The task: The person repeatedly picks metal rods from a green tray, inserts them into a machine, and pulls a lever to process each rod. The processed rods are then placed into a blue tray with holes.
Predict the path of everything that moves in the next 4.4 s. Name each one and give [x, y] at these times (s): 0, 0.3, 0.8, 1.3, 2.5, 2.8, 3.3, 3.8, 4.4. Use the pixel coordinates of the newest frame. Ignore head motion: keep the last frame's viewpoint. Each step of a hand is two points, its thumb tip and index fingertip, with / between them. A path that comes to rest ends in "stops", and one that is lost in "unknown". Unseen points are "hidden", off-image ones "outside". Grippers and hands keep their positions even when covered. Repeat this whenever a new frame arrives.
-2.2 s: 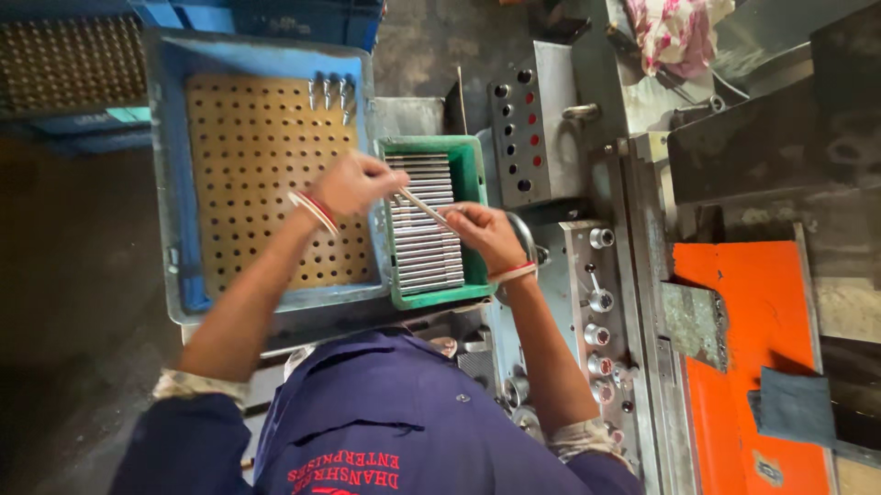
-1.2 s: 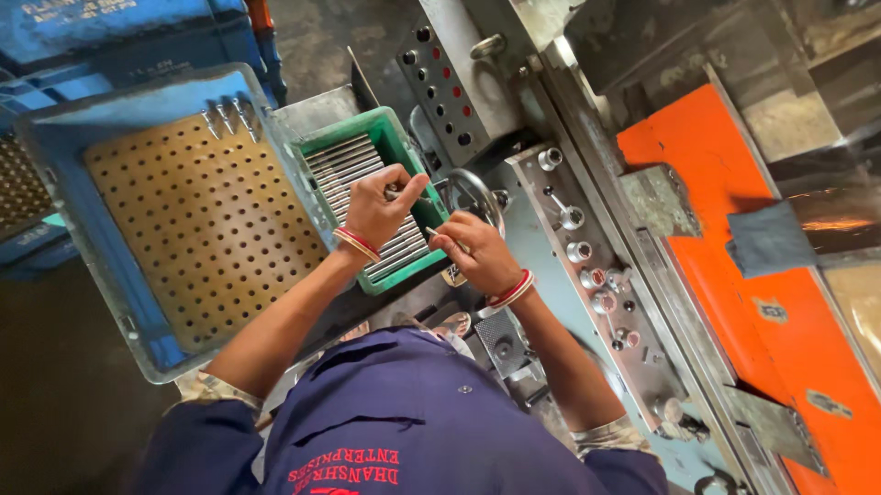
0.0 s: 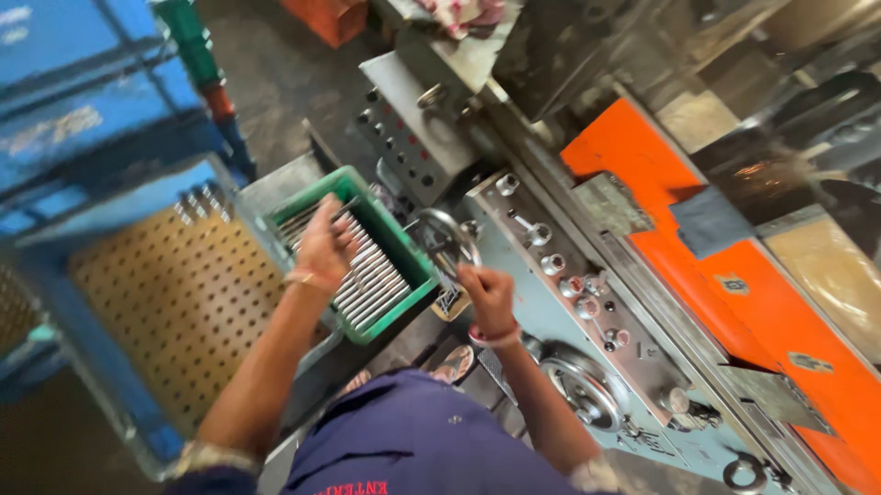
steel rod: [339, 245] [331, 259] [639, 117] [722, 205] hidden hidden [735, 238] [746, 228] [747, 224]
left hand: [334, 202]/[337, 211] [328, 204]/[330, 204] [701, 60]/[699, 65] [795, 163]/[791, 165] [734, 222]/[730, 222] [739, 222]/[734, 223] [787, 185]/[784, 195] [785, 166]/[783, 179] [783, 165]/[776, 178]
right hand: [465, 272]/[471, 289] [573, 398]/[583, 407] outside outside outside outside outside outside outside

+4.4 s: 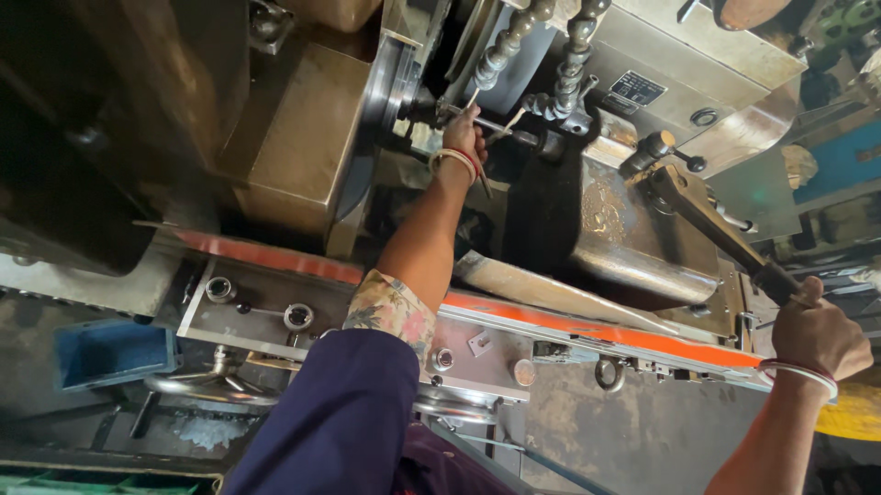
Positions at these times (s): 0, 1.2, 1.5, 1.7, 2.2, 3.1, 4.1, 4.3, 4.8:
steel rod: [482, 173] [491, 171] [479, 171] [474, 140] [484, 127] [483, 118] hidden hidden hidden
steel rod: [485, 122] hidden hidden hidden [473, 134] [505, 171] outside outside outside
small metal driving clamp: [446, 113] [439, 137] [442, 134] [421, 122] [427, 125] hidden outside outside outside
left hand: [476, 96]/[478, 113] [466, 125]/[478, 120] [455, 120]/[461, 122] [452, 101]/[457, 107] [455, 98]/[455, 96] [506, 130]/[506, 118] outside/[25, 442] outside outside
right hand: [816, 289]/[807, 316] [817, 290]/[808, 320] [826, 277]/[810, 303] [833, 275]/[815, 307] [834, 278]/[819, 310] [636, 321]/[647, 313] [52, 422]/[76, 442] [23, 441]/[50, 467] outside

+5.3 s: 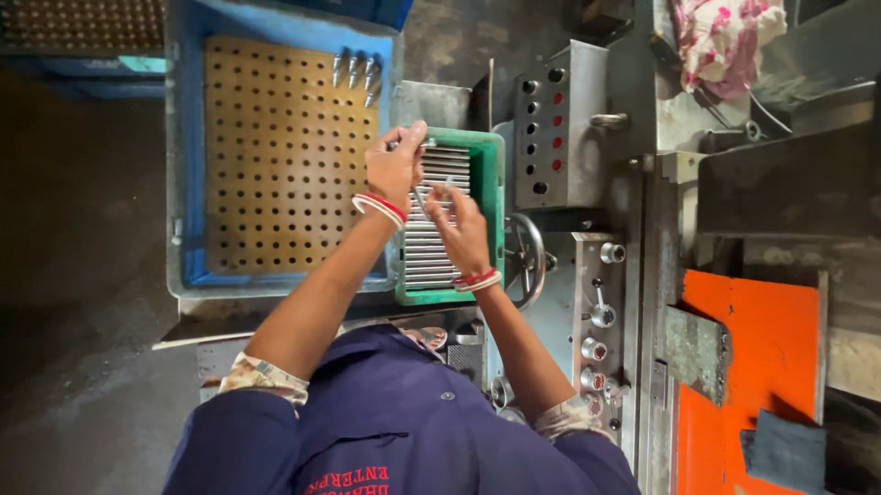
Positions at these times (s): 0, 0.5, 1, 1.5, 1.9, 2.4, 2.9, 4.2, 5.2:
steel rod: [409, 179] [303, 145] [343, 128] [359, 70] [339, 78] [339, 78] [339, 78] [339, 78] hidden
steel rod: hidden [435, 207] [432, 217] [439, 221] [427, 180] [462, 221] [469, 220] [329, 207] [841, 425]
small metal driving clamp: [438, 206] [441, 204] [424, 216] [476, 233] [463, 207] [446, 196] [477, 230] [327, 165] hidden
chrome feed handwheel: [523, 456] [523, 456] [523, 456] [523, 456] [523, 456] [523, 456] [523, 456] [534, 467] [542, 472]
left hand: [424, 127]/[421, 148] [292, 128]/[297, 142] [355, 126]/[341, 133] [388, 84]/[370, 82] [397, 133]/[389, 163] [449, 171]/[463, 182] [507, 221]/[488, 233] [336, 138]/[343, 150] outside
right hand: [443, 203]/[445, 198] [439, 211]/[440, 205] [421, 220]/[426, 218] [461, 229]/[469, 225] [458, 212]/[460, 217] [478, 255]/[488, 261] [509, 283]/[508, 281] [520, 410]/[522, 429] outside

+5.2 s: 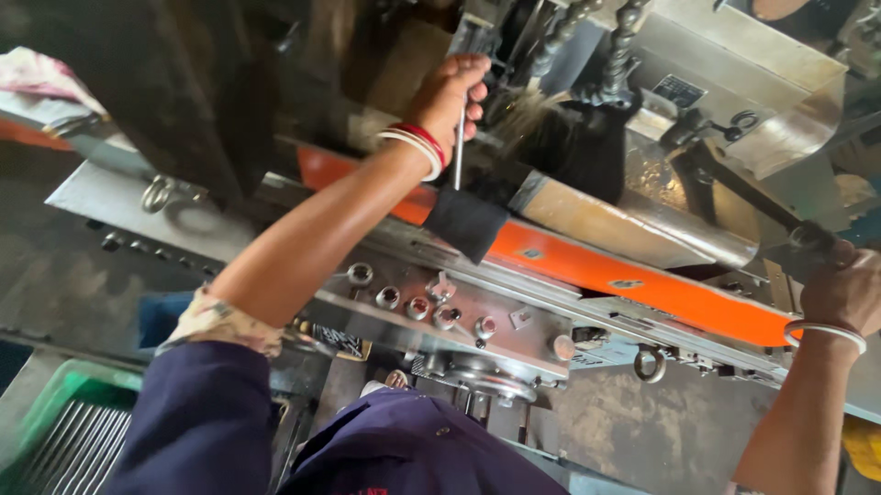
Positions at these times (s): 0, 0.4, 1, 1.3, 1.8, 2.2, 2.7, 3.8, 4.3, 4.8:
steel rod: hidden hidden hidden hidden [533, 104] [535, 108] [535, 109] [539, 157] [527, 122] [525, 120]
steel rod: [458, 144] [480, 184] [494, 181] [500, 179] [512, 176] [537, 156] [533, 160] hidden [534, 115] [538, 112]
long metal lever with black grip: [757, 197] [759, 205] [758, 206] [756, 205] [761, 209] [765, 214] [762, 217] [773, 216] [775, 218] [779, 219]
small metal driving clamp: hidden hidden hidden hidden hidden [504, 97] [504, 97] [491, 135] [488, 113] [488, 120]
left hand: [484, 66]/[483, 69] [514, 127]/[513, 131] [516, 165]/[514, 168] [517, 163]/[516, 167] [541, 109]/[539, 116] [536, 79]/[539, 93] [527, 82]/[535, 103] [520, 106]/[520, 121] [508, 91]/[504, 93] [503, 92]/[510, 90]
right hand: [844, 250]/[836, 261] [853, 243]/[852, 282] [854, 248]/[845, 284] [856, 244]/[845, 282] [855, 242]/[853, 288] [857, 250]/[858, 300] [860, 265]/[860, 306] [873, 260]/[862, 292] outside/[873, 297] [878, 252]/[876, 300]

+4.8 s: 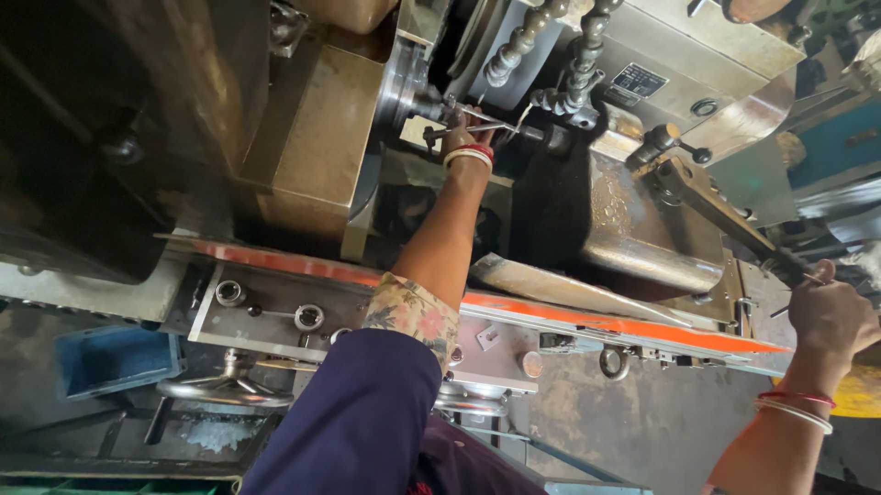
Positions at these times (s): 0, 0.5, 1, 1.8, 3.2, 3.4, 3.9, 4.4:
steel rod: [478, 129] [483, 127] [474, 129] [101, 302] outside outside outside outside
small metal driving clamp: [436, 135] [439, 135] [433, 135] [110, 300] outside outside outside outside
left hand: [451, 99]/[459, 95] [451, 94]/[456, 89] [453, 94]/[451, 87] [157, 283]/[125, 269] outside outside outside outside
right hand: [828, 260]/[824, 303] [811, 283]/[807, 325] [812, 277]/[810, 300] [265, 338]/[257, 291] outside outside outside outside

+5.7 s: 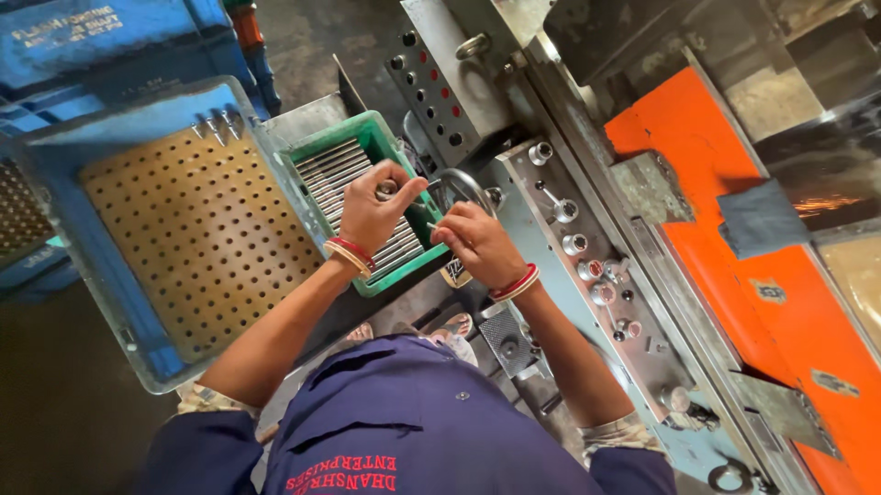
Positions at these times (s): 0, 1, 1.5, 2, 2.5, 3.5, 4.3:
steel rod: [388, 187] [394, 229] [371, 199] [758, 89] [758, 208] hidden hidden
small metal driving clamp: [394, 190] [376, 173] [369, 167] hidden hidden hidden hidden
chrome feed handwheel: [574, 359] [574, 359] [580, 377] stops
left hand: [421, 181]/[406, 186] [401, 155]/[397, 169] [373, 141]/[375, 144] [835, 25]/[824, 27] [848, 172]/[842, 175] [786, 228]/[774, 229] [792, 225]/[784, 226]
right hand: [439, 234]/[438, 237] [455, 217]/[462, 245] [576, 401]/[580, 413] outside outside outside outside

